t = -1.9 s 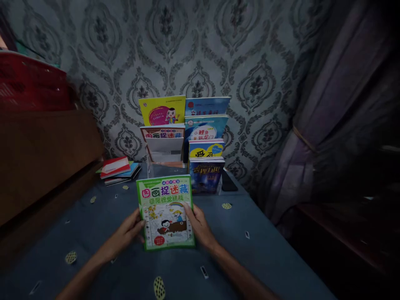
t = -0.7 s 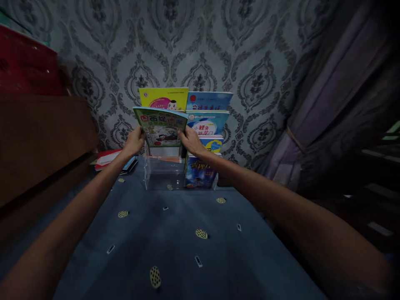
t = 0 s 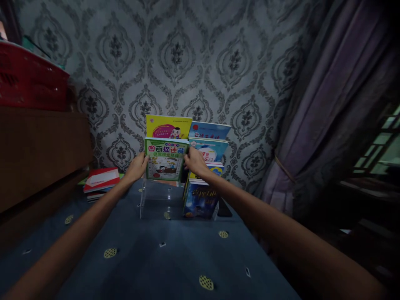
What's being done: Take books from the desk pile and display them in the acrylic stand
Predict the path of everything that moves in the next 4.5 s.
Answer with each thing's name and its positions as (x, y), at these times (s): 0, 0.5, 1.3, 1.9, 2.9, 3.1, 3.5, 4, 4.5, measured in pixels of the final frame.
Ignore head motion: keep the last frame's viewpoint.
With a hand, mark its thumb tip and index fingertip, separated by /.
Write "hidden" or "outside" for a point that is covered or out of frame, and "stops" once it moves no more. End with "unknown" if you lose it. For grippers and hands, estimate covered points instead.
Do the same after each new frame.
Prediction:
red picture book: (102, 179) (102, 179) (102, 179) (102, 179) (106, 177) (105, 178) (105, 181) (103, 201) (124, 253)
left hand: (148, 156)/(149, 160) (147, 152)/(148, 157) (147, 152)/(148, 158) (147, 153)/(147, 155) (110, 187)/(104, 181) (103, 188)/(103, 183) (98, 192)/(102, 188) (94, 221)/(102, 212) (125, 295)/(129, 276)
right hand: (183, 154)/(181, 153) (180, 155)/(177, 151) (178, 165)/(175, 154) (179, 166)/(176, 155) (177, 249)/(170, 252) (177, 249)/(170, 252) (178, 252)/(170, 254) (178, 256)/(170, 257) (178, 258)/(169, 257)

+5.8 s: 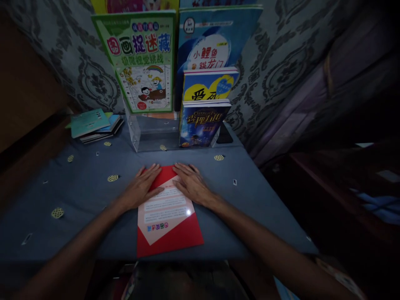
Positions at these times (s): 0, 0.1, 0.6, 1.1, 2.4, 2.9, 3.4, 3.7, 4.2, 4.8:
red picture book: (167, 208) (168, 209) (167, 208) (168, 204) (169, 176) stops
left hand: (162, 189)/(163, 169) (159, 186)/(157, 168) (179, 188)/(179, 169) (195, 272)/(210, 228) (188, 211)/(202, 196) (155, 164)/(155, 155) (160, 159)/(163, 152) (179, 157)/(184, 152) (182, 160)/(187, 157) (185, 215)/(199, 210)
right hand: (174, 181)/(170, 169) (176, 179)/(172, 168) (184, 162)/(178, 156) (181, 165)/(176, 163) (186, 166)/(179, 160) (185, 167)/(179, 161) (185, 168)/(179, 161) (186, 169)/(180, 161) (192, 162)/(185, 153) (190, 164)/(184, 157)

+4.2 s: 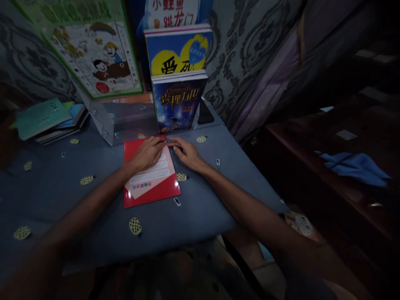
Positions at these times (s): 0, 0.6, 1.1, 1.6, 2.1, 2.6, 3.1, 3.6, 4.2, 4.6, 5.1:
red picture book: (149, 170) (148, 169) (150, 169) (148, 171) (148, 178) (150, 179) (147, 183) (151, 178) stops
left hand: (163, 149)/(169, 144) (170, 206)/(183, 198) (122, 153)/(130, 147) (121, 205)/(133, 191) (133, 248)/(133, 212) (133, 230)/(135, 207) (136, 207)/(144, 191) (84, 177)/(96, 191) (124, 160)/(123, 160) (126, 160)/(130, 157) (142, 156)/(150, 150)
right hand: (174, 148)/(165, 140) (172, 151)/(164, 145) (171, 152)/(163, 147) (169, 155)/(162, 149) (167, 186)/(159, 173) (172, 211)/(165, 182) (176, 216)/(165, 190) (170, 187)/(166, 183) (170, 175)/(168, 168) (170, 168)/(166, 162) (169, 157)/(165, 157)

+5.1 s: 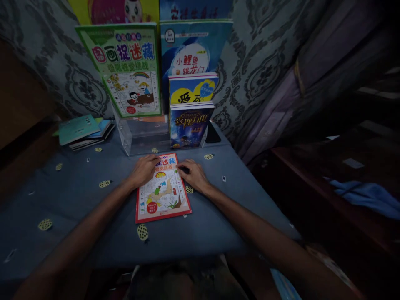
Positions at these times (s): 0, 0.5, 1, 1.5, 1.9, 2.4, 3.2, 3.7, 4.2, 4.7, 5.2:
red picture book: (162, 186) (161, 186) (162, 186) (161, 184) (161, 185) (161, 185) (160, 185) (152, 185) (147, 187) (148, 187) (150, 186)
left hand: (155, 166)/(161, 161) (168, 162)/(177, 156) (170, 173)/(182, 171) (178, 216)/(195, 216) (152, 179)/(158, 171) (135, 206)/(142, 200) (189, 219)/(193, 211) (156, 214)/(150, 218) (175, 195)/(170, 187) (173, 190)/(170, 191) (170, 192)/(168, 188)
right hand: (179, 170)/(175, 169) (178, 170)/(174, 169) (185, 165)/(181, 154) (182, 166)/(177, 156) (177, 173)/(172, 167) (175, 174)/(172, 171) (176, 174)/(172, 170) (178, 169)/(175, 169) (177, 170)/(178, 178) (181, 165)/(180, 175) (178, 174)/(184, 185)

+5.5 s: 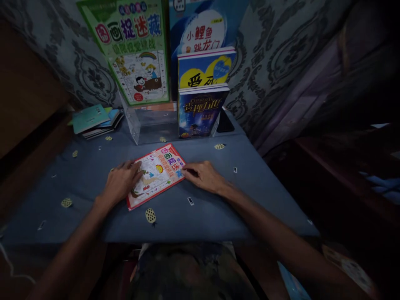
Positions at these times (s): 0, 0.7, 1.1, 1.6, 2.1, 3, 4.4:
red picture book: (156, 175) (159, 172) (161, 171) (161, 173) (165, 176) (164, 163) (163, 149)
left hand: (140, 171)/(140, 165) (168, 206)/(172, 196) (163, 198)/(171, 196) (154, 174)/(149, 160) (147, 154)/(148, 156) (147, 170)/(152, 152) (147, 159)/(150, 149)
right hand: (183, 171)/(182, 175) (179, 168)/(173, 160) (177, 172)/(173, 162) (174, 189)/(173, 164) (179, 170)/(181, 156) (179, 168)/(182, 150) (187, 151)/(183, 143)

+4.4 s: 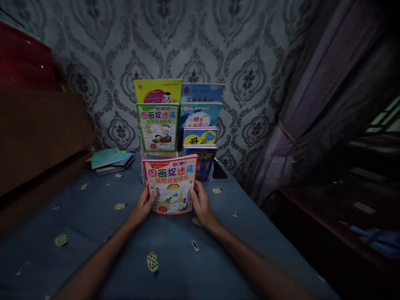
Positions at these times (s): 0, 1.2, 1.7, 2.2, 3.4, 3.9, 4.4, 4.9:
red picture book: (171, 185) (173, 183) (173, 186) (169, 191) (163, 205) (163, 203) stops
teal booklet: (107, 157) (107, 157) (107, 157) (107, 157) (112, 150) (109, 152) stops
left hand: (158, 191)/(158, 184) (154, 186)/(157, 188) (155, 187)/(158, 189) (153, 186)/(155, 187) (108, 154)/(108, 155) (125, 157)/(124, 154) stops
right hand: (191, 187)/(187, 181) (192, 186)/(187, 180) (191, 185)/(186, 183) (187, 187)/(183, 189) (178, 192)/(175, 201) stops

